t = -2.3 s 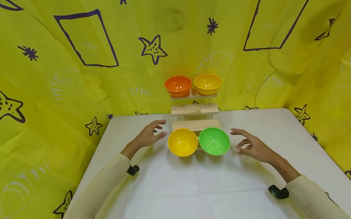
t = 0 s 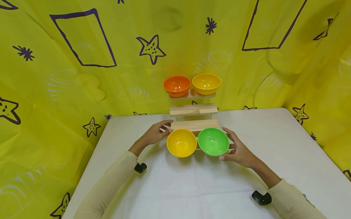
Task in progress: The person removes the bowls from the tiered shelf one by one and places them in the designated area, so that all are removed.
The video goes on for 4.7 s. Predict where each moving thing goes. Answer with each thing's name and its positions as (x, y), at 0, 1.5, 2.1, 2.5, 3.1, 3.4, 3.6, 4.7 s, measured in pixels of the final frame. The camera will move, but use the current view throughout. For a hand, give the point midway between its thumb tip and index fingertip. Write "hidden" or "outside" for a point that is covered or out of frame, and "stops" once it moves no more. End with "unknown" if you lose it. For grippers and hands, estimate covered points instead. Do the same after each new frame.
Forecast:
green plastic bowl: (213, 142) (213, 142) (213, 142) (214, 142) (219, 146) (218, 150) (217, 155) (207, 170)
right hand: (223, 143) (221, 143) (220, 143) (221, 143) (227, 148) (226, 151) (225, 155) (215, 168)

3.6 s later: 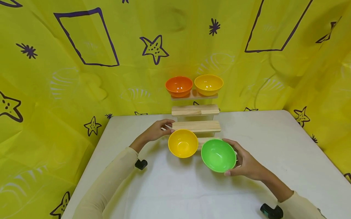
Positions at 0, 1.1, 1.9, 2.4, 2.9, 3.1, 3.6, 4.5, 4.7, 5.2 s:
green plastic bowl: (218, 156) (208, 170) (195, 179) (185, 184) (177, 187) (173, 188) (164, 189) (160, 188) stops
right hand: (227, 156) (216, 169) (203, 178) (193, 183) (184, 186) (181, 187) (171, 188) (166, 187) (167, 187) (172, 185)

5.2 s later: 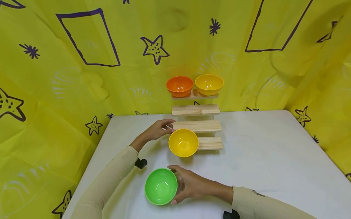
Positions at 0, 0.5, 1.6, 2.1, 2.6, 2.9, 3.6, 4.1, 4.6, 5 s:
right hand: (172, 185) (181, 187) (204, 160) (204, 148) (195, 145) (192, 144) stops

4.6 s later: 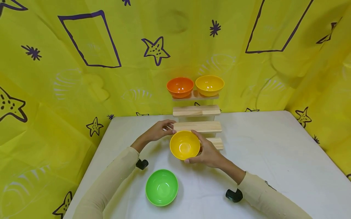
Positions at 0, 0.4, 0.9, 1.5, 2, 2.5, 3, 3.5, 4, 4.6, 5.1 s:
yellow plastic bowl: (185, 145) (185, 145) (184, 146) (187, 146) (193, 147) (196, 149) (199, 151) (200, 155) (200, 164) (199, 174) (199, 180)
right hand: (191, 145) (191, 146) (190, 147) (193, 146) (199, 148) (202, 150) (205, 151) (207, 156) (207, 163) (206, 172) (205, 178)

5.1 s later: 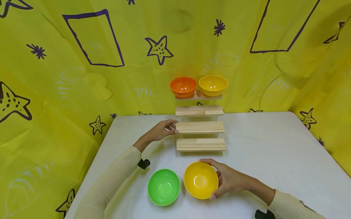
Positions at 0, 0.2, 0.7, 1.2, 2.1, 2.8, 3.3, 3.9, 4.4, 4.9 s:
yellow plastic bowl: (201, 180) (199, 183) (199, 185) stops
right hand: (207, 178) (206, 181) (205, 183) (204, 184) (205, 184) (210, 172) (222, 146) (232, 115) (233, 94) (230, 84)

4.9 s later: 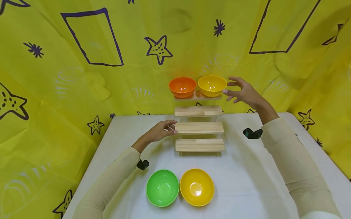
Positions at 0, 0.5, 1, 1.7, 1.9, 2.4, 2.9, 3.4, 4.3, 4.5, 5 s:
yellow plastic bowl: (212, 86) (212, 86) (212, 86) (212, 86) (212, 86) (213, 86) (216, 87) (217, 91) (219, 103) (220, 106) (223, 114)
right hand: (229, 84) (222, 82) (220, 82) (219, 84) (219, 84) (220, 84) (223, 85) (224, 90) (227, 103) (227, 106) (230, 115)

